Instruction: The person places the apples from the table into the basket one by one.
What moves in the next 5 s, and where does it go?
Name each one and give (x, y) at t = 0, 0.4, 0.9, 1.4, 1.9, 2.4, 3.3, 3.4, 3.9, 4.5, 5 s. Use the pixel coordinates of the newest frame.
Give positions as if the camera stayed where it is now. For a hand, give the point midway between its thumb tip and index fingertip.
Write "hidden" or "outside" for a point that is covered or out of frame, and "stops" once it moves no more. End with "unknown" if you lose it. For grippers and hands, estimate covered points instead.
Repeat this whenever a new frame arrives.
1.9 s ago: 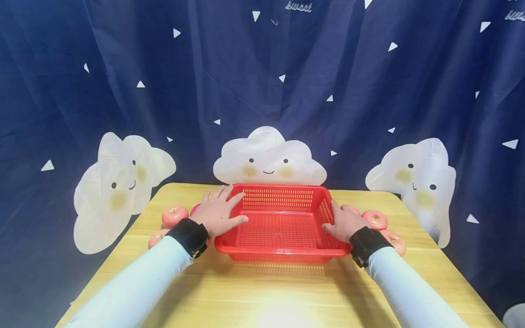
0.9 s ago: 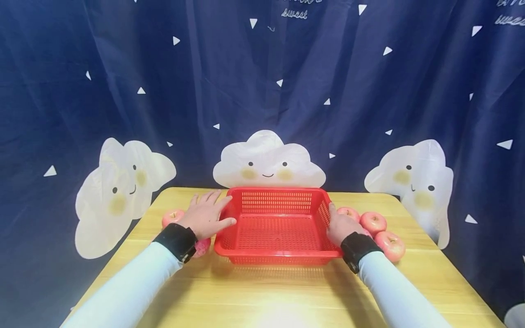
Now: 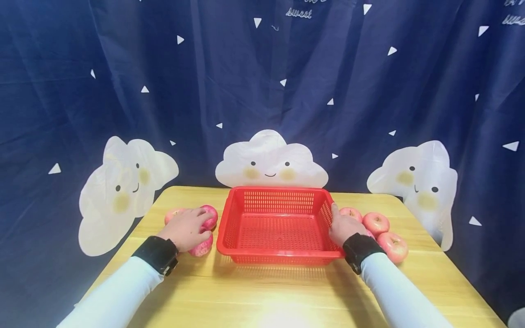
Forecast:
dark pink apple: (201, 244) (201, 244) (203, 242) (205, 236) (209, 219) (224, 204) (282, 198) (287, 199) (303, 204) (312, 212) (312, 215)
left hand: (210, 226) (208, 237) (209, 243) (210, 238) (213, 223) (228, 206) (287, 201) (291, 201) (307, 206) (318, 212) (319, 214)

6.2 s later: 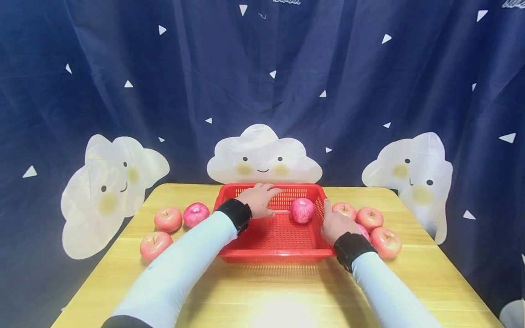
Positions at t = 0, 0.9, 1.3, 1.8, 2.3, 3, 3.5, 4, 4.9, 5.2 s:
dark pink apple: (196, 216) (196, 216) (196, 216) (196, 216) (198, 214) (200, 209) (203, 197) (213, 188) (252, 190) (262, 194)
left hand: (276, 204) (225, 196) (208, 201) (202, 210) (203, 215) (204, 211) (207, 199) (217, 189) (256, 192) (267, 196)

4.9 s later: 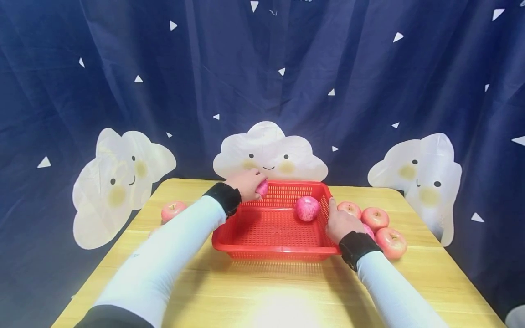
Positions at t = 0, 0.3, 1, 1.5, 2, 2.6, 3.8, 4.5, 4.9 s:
dark pink apple: (258, 187) (268, 191) (281, 202) (284, 209) stops
left hand: (262, 189) (273, 193) (286, 203) (289, 210) (290, 209) (279, 205) (252, 187) (215, 186) (198, 192)

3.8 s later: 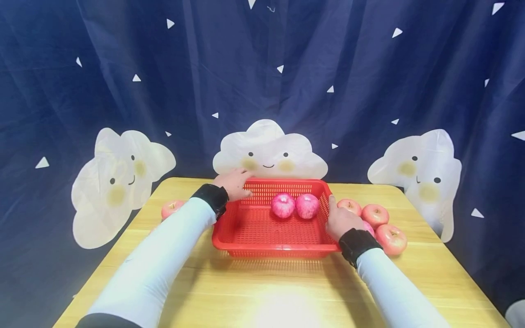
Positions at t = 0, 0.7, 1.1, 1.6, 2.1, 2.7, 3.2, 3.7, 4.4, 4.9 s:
light red apple: (174, 213) (174, 213) (174, 213) (174, 213) (176, 213) (177, 213) (190, 196) (212, 182) (249, 184) (254, 194)
left hand: (251, 185) (215, 185) (198, 191) (179, 202) (179, 210) (181, 213) (191, 197) (215, 185) (250, 189) (255, 198)

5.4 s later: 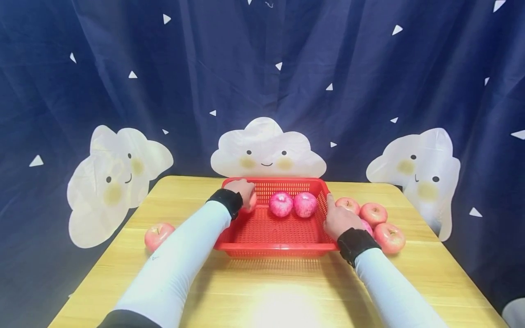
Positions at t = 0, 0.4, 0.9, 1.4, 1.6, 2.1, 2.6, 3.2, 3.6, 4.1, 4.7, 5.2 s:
light red apple: (160, 238) (160, 238) (160, 238) (160, 238) (160, 238) (160, 238) (160, 238) (160, 238) (163, 238) (165, 237) (178, 225) (194, 206)
left hand: (251, 201) (252, 203) (252, 200) (254, 194) (251, 190) (228, 191) (196, 207) (177, 230) (174, 235) (173, 235) (185, 225) (200, 208)

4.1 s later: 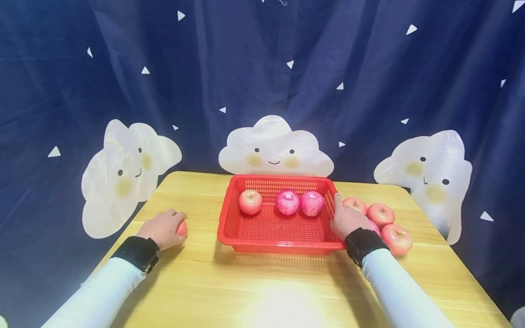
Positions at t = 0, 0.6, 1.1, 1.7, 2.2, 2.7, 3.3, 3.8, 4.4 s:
light red apple: (175, 231) (187, 219) (203, 201) (236, 194) (258, 202) (269, 214) stops
left hand: (181, 229) (193, 220) (209, 204) (242, 198) (264, 206) (275, 218) (275, 222) (274, 223) (269, 214)

